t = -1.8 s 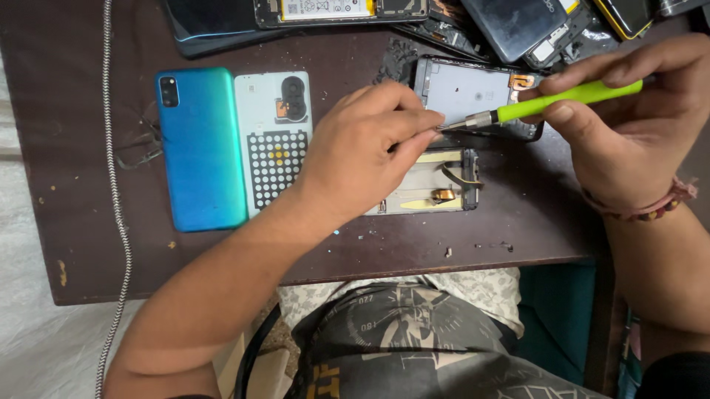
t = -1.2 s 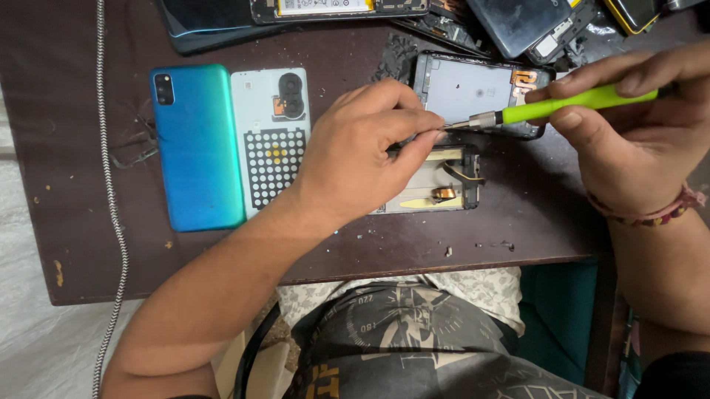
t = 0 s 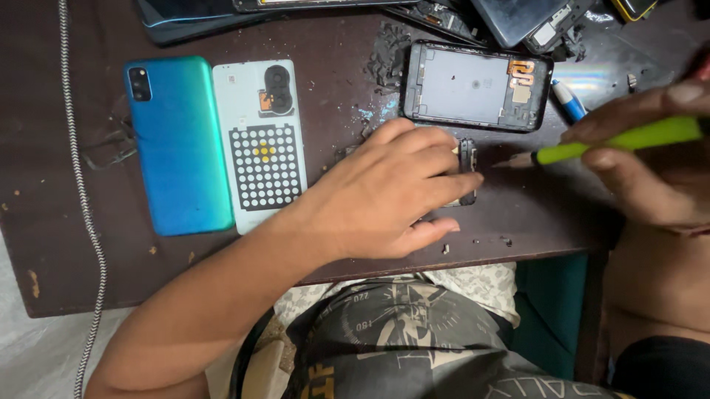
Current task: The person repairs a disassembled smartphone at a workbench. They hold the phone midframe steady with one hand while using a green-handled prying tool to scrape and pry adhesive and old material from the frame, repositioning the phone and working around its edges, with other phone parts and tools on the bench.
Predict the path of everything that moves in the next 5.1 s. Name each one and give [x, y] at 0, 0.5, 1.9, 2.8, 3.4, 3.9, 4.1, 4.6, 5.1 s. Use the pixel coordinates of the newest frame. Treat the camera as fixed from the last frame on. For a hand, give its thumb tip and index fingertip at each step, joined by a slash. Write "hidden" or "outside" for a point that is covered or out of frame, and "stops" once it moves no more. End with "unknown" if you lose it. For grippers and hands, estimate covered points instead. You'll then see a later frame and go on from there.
green-handled precision tool: [610, 142] [611, 171] [474, 236] [449, 224] [539, 280] [536, 245] [523, 220] [505, 196] [517, 199]
phone midframe with yellow strips: [410, 175] [418, 181] [371, 239] [347, 228] [359, 213] [365, 209] [363, 210] [358, 204] [356, 201]
left hand: [446, 232]/[469, 183] [452, 240]/[453, 210] [393, 279]/[395, 262] [369, 272]/[370, 251] [381, 258]/[376, 236] [385, 256]/[391, 227] [387, 256]/[391, 227] [380, 250]/[389, 219] [374, 250]/[386, 222]
right hand: [586, 158]/[619, 121] [587, 190]/[650, 132] [467, 250]/[472, 239] [437, 247]/[443, 217] [510, 301]/[512, 272] [540, 250]/[571, 238] [527, 227]/[555, 225] [504, 200]/[531, 197] [523, 204]/[551, 200]

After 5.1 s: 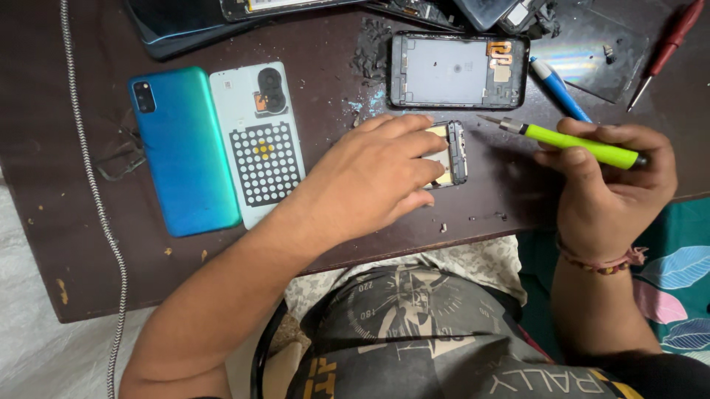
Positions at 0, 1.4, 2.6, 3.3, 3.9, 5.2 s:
green-handled precision tool: [568, 142] [566, 140] [566, 159] [580, 204] [577, 216] [522, 232]
phone midframe with yellow strips: [403, 157] [385, 172] [385, 172] [397, 168] [404, 174] [423, 183]
left hand: [426, 205]/[437, 175] [295, 102]/[302, 89] [359, 137]/[363, 118] [411, 216]/[414, 183] [423, 220]/[427, 171] [436, 285]/[428, 246]
right hand: [576, 146]/[606, 138] [598, 150]/[601, 141] [596, 169]/[605, 159] [580, 193]/[594, 192] [583, 208]/[570, 200] [476, 215]/[498, 214]

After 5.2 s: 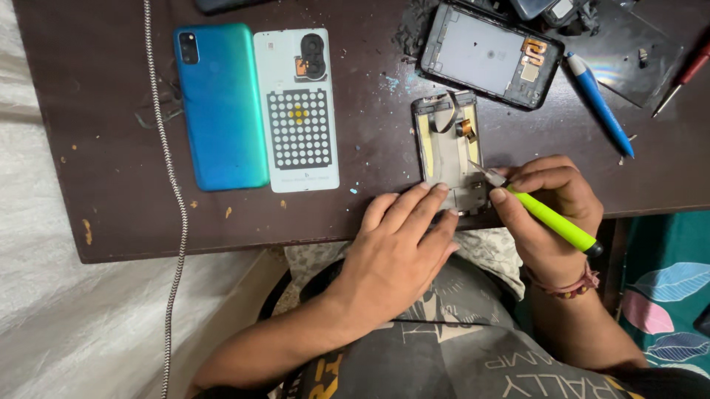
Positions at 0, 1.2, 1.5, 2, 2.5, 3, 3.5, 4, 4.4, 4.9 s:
green-handled precision tool: [538, 211] [550, 89] [551, 86] [592, 130] [583, 165] [573, 173] [570, 173] [575, 177] [578, 182] [567, 190]
phone midframe with yellow strips: [450, 155] [444, 155] [446, 156] [444, 159] [433, 152] [432, 144] stops
left hand: [453, 250]/[449, 214] [449, 232]/[447, 207] [468, 223]/[466, 193] [511, 245]/[478, 196] [420, 208]/[426, 203] [443, 186]/[455, 159] [471, 193]/[478, 151] [466, 178]/[466, 156] [465, 175]/[462, 159] [456, 172]/[477, 147]
right hand: [496, 192]/[517, 192] [534, 85]/[549, 74] [538, 88]/[553, 78] [580, 122]/[596, 118] [579, 168]/[591, 158] [563, 169]/[577, 161] [562, 175]/[574, 168] [564, 179]/[574, 170] [569, 181]/[577, 171] [558, 193]/[574, 180]

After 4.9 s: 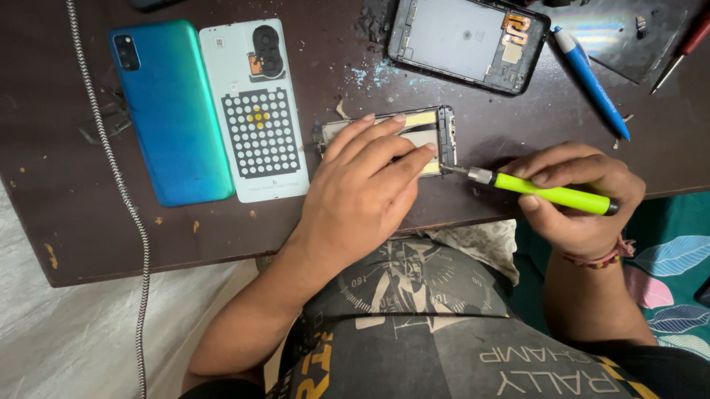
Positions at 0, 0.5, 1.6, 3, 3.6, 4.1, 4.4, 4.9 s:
green-handled precision tool: [536, 190] [522, 196] [534, 183] [522, 206] [502, 195] [496, 201] [490, 202] [499, 191]
phone midframe with yellow strips: [388, 146] [388, 147] [391, 148] [390, 154] [382, 153] stops
left hand: [414, 178]/[431, 151] [425, 181]/[427, 169] [427, 184]/[426, 167] [425, 191]/[426, 174] [415, 190]/[415, 172] [417, 192]/[417, 173] [413, 193]/[413, 174] [411, 194]/[413, 174]
right hand: [526, 194]/[543, 178] [511, 204]/[526, 189] [532, 190]/[570, 166] [508, 221]/[530, 205] [497, 220]/[513, 193] [488, 228]/[507, 205] [488, 232]/[499, 205] [488, 226]/[512, 193]

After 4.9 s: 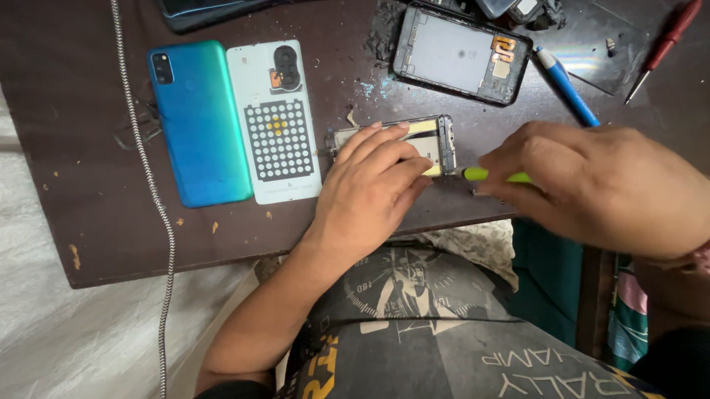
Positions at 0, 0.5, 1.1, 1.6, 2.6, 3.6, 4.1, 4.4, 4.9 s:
green-handled precision tool: [505, 176] [500, 181] [506, 183] [501, 189] [511, 201] [525, 210] [536, 224] [553, 239] [465, 247]
phone midframe with yellow strips: [394, 151] [394, 151] [395, 150] [397, 154] [403, 167] [405, 176] [407, 174] [416, 179] [413, 181]
left hand: [424, 185]/[426, 165] [425, 185]/[427, 166] [426, 184]/[426, 166] [427, 188]/[429, 169] [394, 197]/[420, 164] [405, 201]/[414, 185] [387, 213]/[390, 167] [414, 227]/[397, 171] [408, 227]/[387, 170]
right hand: [496, 209]/[517, 177] [489, 207]/[507, 174] [494, 210]/[524, 182] [488, 217]/[514, 186] [506, 218]/[524, 201] [505, 224]/[526, 195] [496, 225]/[511, 209] [522, 227]/[537, 221] [429, 238]/[443, 229]

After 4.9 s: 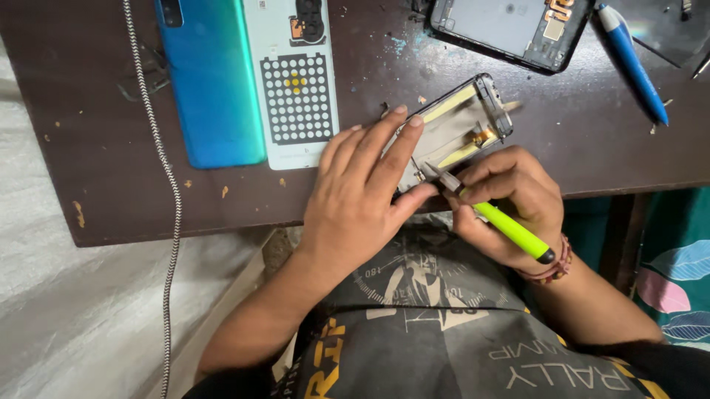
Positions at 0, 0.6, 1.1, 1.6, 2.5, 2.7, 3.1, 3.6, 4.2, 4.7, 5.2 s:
green-handled precision tool: [496, 217] [498, 214] [433, 207] [436, 204] [441, 200] [442, 205] [445, 209] [448, 211] [450, 213] hidden hidden
thin double-ended metal bit: hidden hidden hidden hidden [601, 200] [595, 212] [599, 199] [549, 204] [543, 213] [502, 216] hidden
left hand: [431, 191]/[415, 119] [428, 192]/[406, 132] [421, 181]/[445, 172] [469, 223]/[478, 208] [459, 210]/[449, 195] [463, 211]/[451, 198] [466, 215]/[452, 200] [463, 216]/[451, 204] [466, 219]/[454, 205] stops
right hand: [455, 205]/[472, 195] [460, 192]/[490, 195] [450, 214]/[443, 216] [472, 228]/[463, 190] [543, 210]/[527, 161] [587, 207]/[519, 183] [570, 197]/[544, 215] [503, 213]/[494, 225] [485, 220]/[503, 203] [477, 231]/[470, 207] [481, 226]/[478, 204]

